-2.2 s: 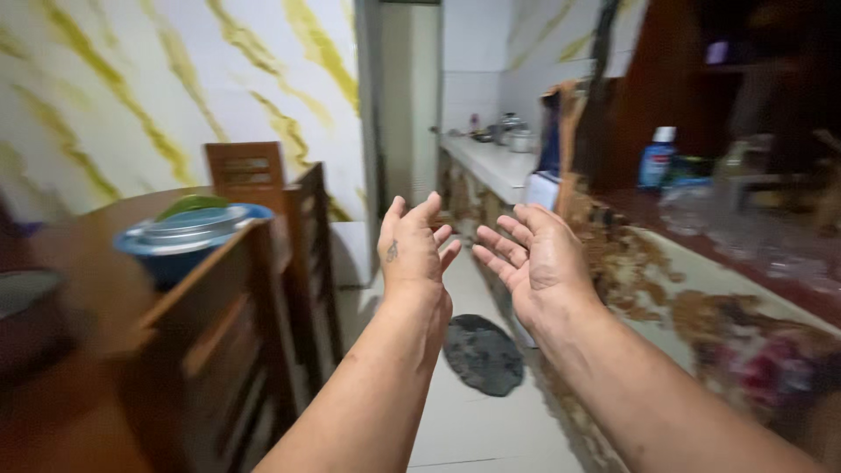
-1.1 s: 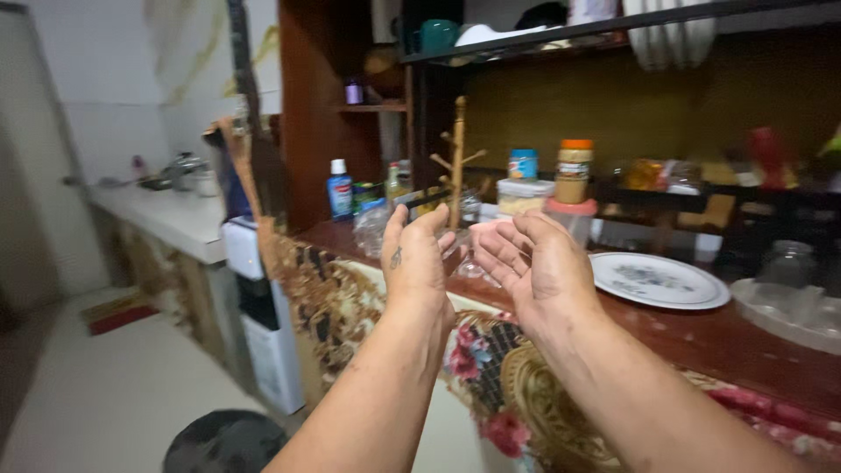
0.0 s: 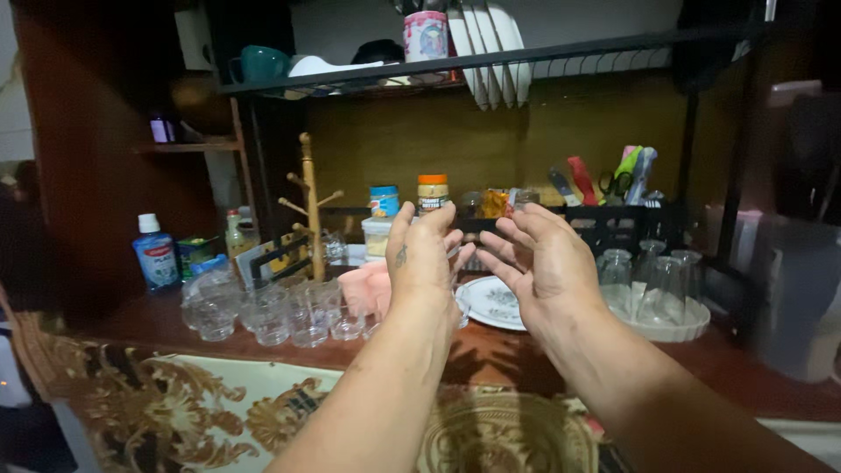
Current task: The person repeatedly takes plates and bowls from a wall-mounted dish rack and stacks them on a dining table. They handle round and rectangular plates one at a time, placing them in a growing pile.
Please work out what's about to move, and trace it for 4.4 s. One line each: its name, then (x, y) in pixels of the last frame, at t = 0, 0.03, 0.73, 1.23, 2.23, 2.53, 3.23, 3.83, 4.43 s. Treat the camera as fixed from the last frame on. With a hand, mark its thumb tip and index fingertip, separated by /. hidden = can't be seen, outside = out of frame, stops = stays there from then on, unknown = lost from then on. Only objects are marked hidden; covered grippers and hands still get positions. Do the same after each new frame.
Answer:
left hand: (447, 205)/(408, 202) (452, 202)/(413, 200) (520, 168)/(471, 170) (506, 142)/(460, 136) (491, 135)/(453, 112) (474, 138)/(438, 116) (450, 146)/(419, 125) (463, 136)/(433, 117) (469, 128)/(437, 108)
right hand: (523, 215)/(523, 204) (527, 212)/(527, 202) (582, 164)/(584, 145) (566, 124)/(584, 89) (488, 53)/(509, 8) (481, 50)/(498, 15) (499, 44)/(518, 41) (505, 49)/(517, 60) (508, 50)/(522, 39)

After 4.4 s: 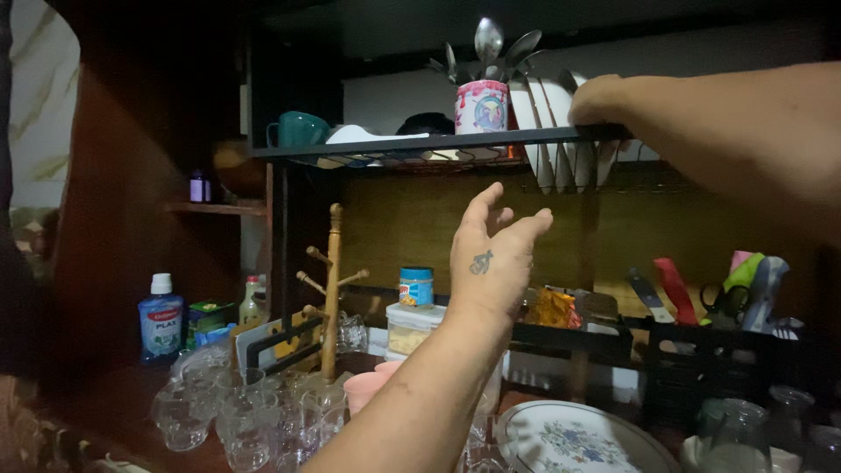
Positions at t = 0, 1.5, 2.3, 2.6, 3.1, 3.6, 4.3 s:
white round plate with flower print: (599, 131) (759, 87) (679, 298) (634, 329) (495, 395) outside hidden
left hand: (544, 215)/(497, 184) (646, 207)/(582, 202) (548, 302)/(532, 294) (499, 342)/(494, 324) (282, 402)/(327, 371) unknown
right hand: (586, 124)/(604, 113) (829, 114)/(794, 66) (758, 349)/(712, 315) (715, 366)/(664, 345) (650, 338)/(566, 345) (437, 443)/(331, 439) outside

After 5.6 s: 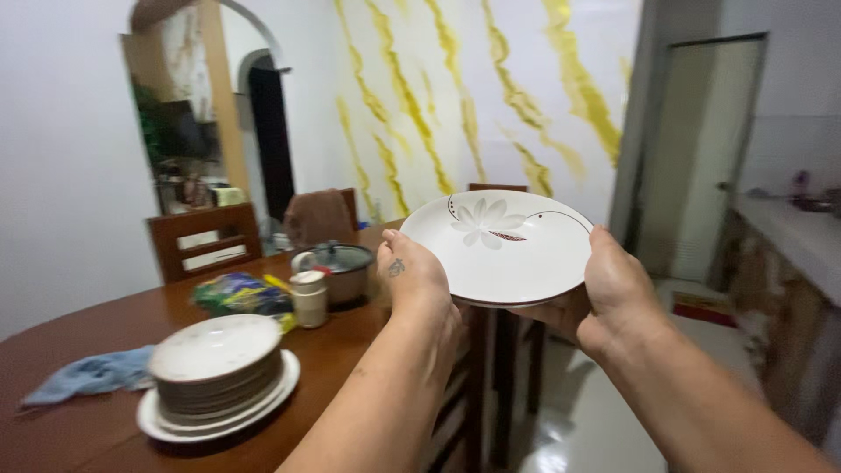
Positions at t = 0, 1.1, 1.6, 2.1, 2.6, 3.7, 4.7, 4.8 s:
white round plate with flower print: (497, 246) (244, 305) (244, 343) (238, 343) (234, 344) (221, 335) stops
left hand: (385, 233)/(409, 231) (157, 329)/(180, 333) (157, 353)/(160, 394) (164, 354)/(165, 382) (165, 355)/(145, 405) (190, 248)/(218, 264) (479, 201)/(498, 220) (545, 203)/(558, 220)
right hand: (601, 220)/(543, 233) (317, 281)/(298, 291) (307, 322)/(300, 333) (291, 319)/(286, 332) (286, 330)/(280, 332) (334, 241)/(336, 251) (653, 212)/(653, 230) (751, 212)/(739, 234)

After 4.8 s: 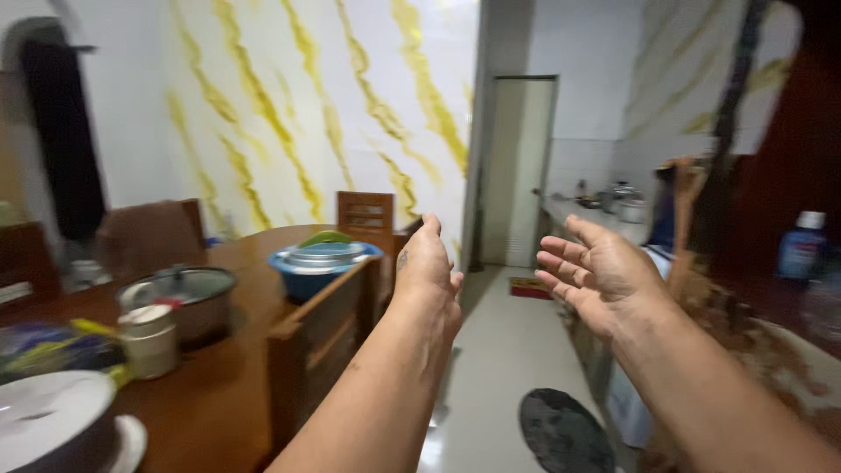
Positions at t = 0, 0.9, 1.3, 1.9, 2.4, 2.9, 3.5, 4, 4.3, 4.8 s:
left hand: (427, 216)/(436, 230) outside outside outside outside outside outside outside outside outside
right hand: (572, 219)/(564, 234) outside outside outside unknown

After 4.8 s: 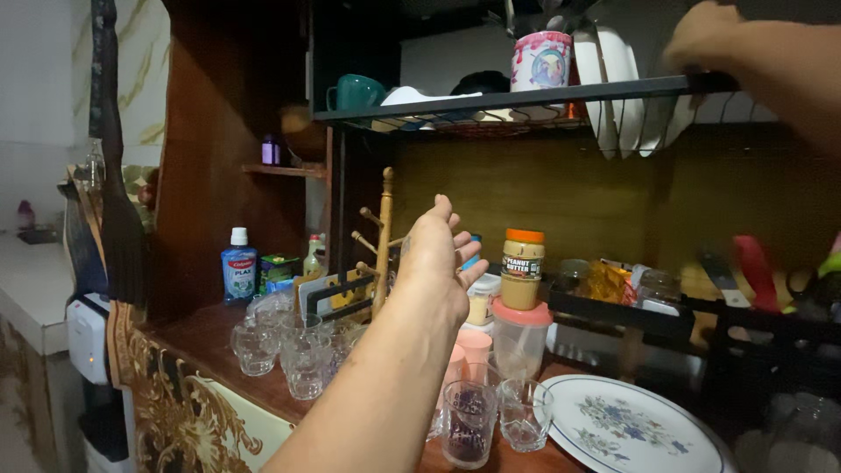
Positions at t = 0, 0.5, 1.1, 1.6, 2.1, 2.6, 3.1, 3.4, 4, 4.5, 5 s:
white round plate with flower print: (683, 92) (732, 38) (776, 42) (583, 225) (509, 254) (443, 289) (298, 342) (46, 440) hidden hidden hidden
left hand: (440, 197)/(455, 216) (451, 203)/(469, 222) (491, 204)/(512, 223) (442, 186)/(500, 201) (361, 218)/(401, 217) (265, 288)/(316, 269) outside/(67, 358) unknown
right hand: (662, 64)/(683, 67) (707, 65)/(724, 57) outside (658, 265)/(677, 212) (587, 296)/(610, 225) (545, 332)/(543, 244) (432, 389)/(423, 260) outside/(297, 295) unknown

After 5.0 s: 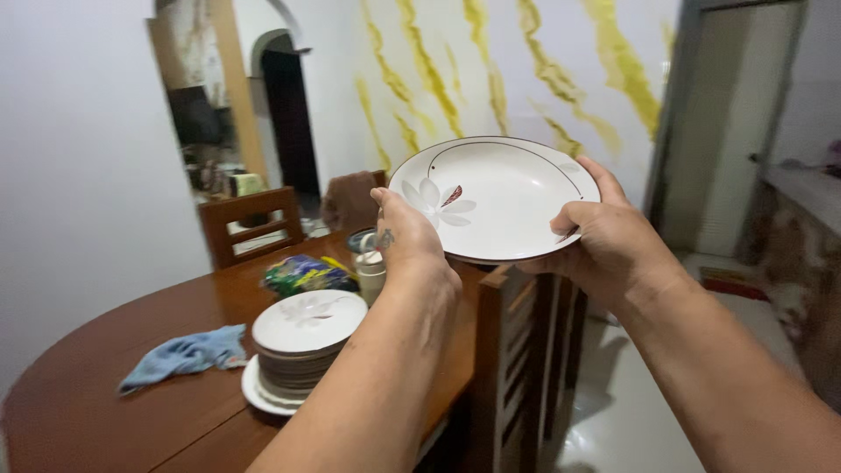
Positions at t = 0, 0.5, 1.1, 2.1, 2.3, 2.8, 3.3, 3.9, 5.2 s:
white round plate with flower print: (494, 198) (408, 202) (361, 226) (297, 301) (300, 310) (317, 316) (320, 322) (319, 322) (315, 312)
left hand: (373, 190)/(404, 191) (307, 207)/(328, 209) (272, 242)/(277, 260) (223, 303)/(226, 316) (229, 314)/(225, 321) (255, 326)/(241, 326) (259, 328)/(246, 328) (260, 326)/(251, 331) (421, 206)/(410, 210)
right hand: (558, 224)/(574, 164) (461, 216)/(460, 165) (410, 228)/(403, 203) (351, 280)/(339, 284) (351, 286)/(342, 288) (367, 293)/(360, 294) (369, 301)/(361, 299) (366, 303)/(371, 299) (480, 212)/(482, 212)

